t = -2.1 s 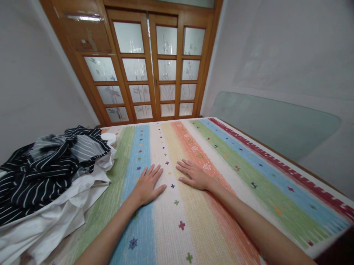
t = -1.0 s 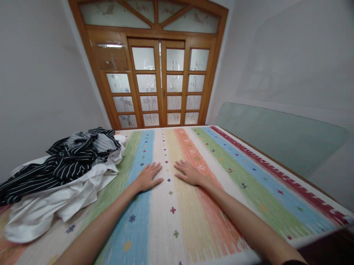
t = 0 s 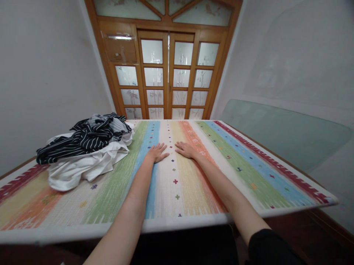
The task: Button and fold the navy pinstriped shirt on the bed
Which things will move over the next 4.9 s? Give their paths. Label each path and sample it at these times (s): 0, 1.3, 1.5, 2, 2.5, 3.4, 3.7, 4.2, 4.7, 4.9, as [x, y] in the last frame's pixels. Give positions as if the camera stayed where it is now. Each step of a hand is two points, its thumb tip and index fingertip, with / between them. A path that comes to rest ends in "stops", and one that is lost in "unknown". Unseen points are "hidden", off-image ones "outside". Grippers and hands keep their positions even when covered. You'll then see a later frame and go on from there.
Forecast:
right hand: [175, 150]/[175, 145] [175, 148]/[177, 143] [176, 148]/[177, 143] [179, 152]/[177, 147] [181, 158]/[178, 152] stops

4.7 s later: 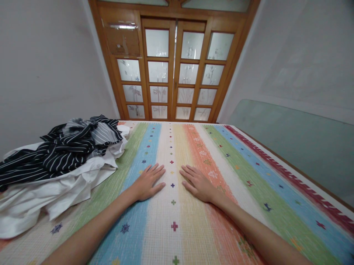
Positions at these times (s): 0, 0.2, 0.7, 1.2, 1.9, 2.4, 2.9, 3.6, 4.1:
navy pinstriped shirt: [66, 149] [66, 149] [66, 149] [66, 149] [66, 149] [68, 142] [106, 149] [155, 158] [155, 160]

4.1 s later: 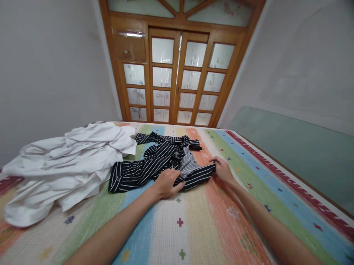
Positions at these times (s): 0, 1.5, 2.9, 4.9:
navy pinstriped shirt: [159, 160] [177, 159] [179, 164] [188, 178]
left hand: [184, 182]/[181, 180] [147, 162]/[151, 162] [161, 163]/[161, 163] unknown
right hand: [215, 162]/[209, 162] [198, 155]/[199, 155] [218, 154]/[208, 151] [251, 141]/[256, 144]

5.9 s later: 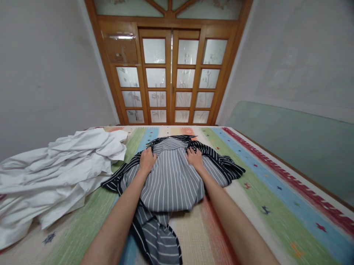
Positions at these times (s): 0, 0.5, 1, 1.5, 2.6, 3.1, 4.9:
left hand: [153, 154]/[151, 151] [153, 154]/[152, 152] [153, 154]/[153, 153] [154, 156]/[154, 154] [153, 151]/[153, 149] [155, 153]/[156, 152] [85, 209]/[95, 197]
right hand: [186, 154]/[187, 149] [186, 160]/[185, 153] [222, 169]/[227, 160] [226, 173]/[233, 173] [222, 165]/[223, 162] [214, 160]/[215, 157] [257, 199]/[258, 198]

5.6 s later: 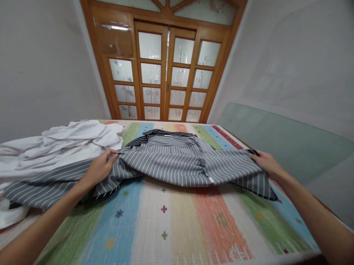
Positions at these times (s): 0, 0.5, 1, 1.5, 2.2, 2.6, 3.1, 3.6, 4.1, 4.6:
navy pinstriped shirt: [166, 163] [162, 168] [154, 174] [153, 181] [153, 186] [154, 187] [157, 190] [160, 197] stops
left hand: [118, 156]/[119, 157] [150, 189]/[153, 185] [166, 202]/[163, 208] [171, 171]/[167, 181] [177, 167]/[179, 158] [176, 163]/[178, 156] [175, 162]/[177, 156] [174, 163]/[176, 156] [179, 163]/[181, 165] [182, 173]/[173, 181]
right hand: [246, 154]/[247, 156] [235, 144]/[229, 139] [185, 187]/[178, 180] [185, 210]/[173, 195] [226, 198]/[211, 186] [232, 184]/[237, 182] [236, 203]/[239, 205] [242, 205]/[237, 196] [216, 182]/[217, 189] [230, 185]/[227, 191]

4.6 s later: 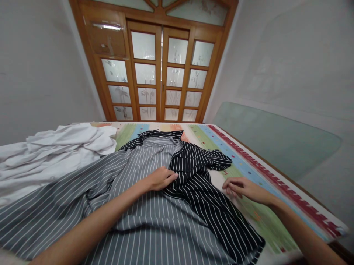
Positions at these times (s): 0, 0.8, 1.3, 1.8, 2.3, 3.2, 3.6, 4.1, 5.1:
navy pinstriped shirt: [155, 200] [160, 191] [155, 192] [155, 193] [155, 193] [155, 194] [155, 193] [156, 192] [157, 188]
left hand: [178, 175]/[169, 184] [175, 157]/[170, 149] [175, 156]/[177, 151] [166, 147]/[163, 142] [165, 151]/[163, 147] [164, 149]/[166, 142] [162, 150]/[163, 141] [164, 152]/[167, 146] [169, 148]/[166, 143]
right hand: [226, 186]/[224, 192] [217, 159]/[220, 155] [213, 150]/[211, 150] [223, 146]/[227, 147] [235, 149]/[239, 151] [230, 153]/[228, 147] [235, 148]/[239, 137] unknown

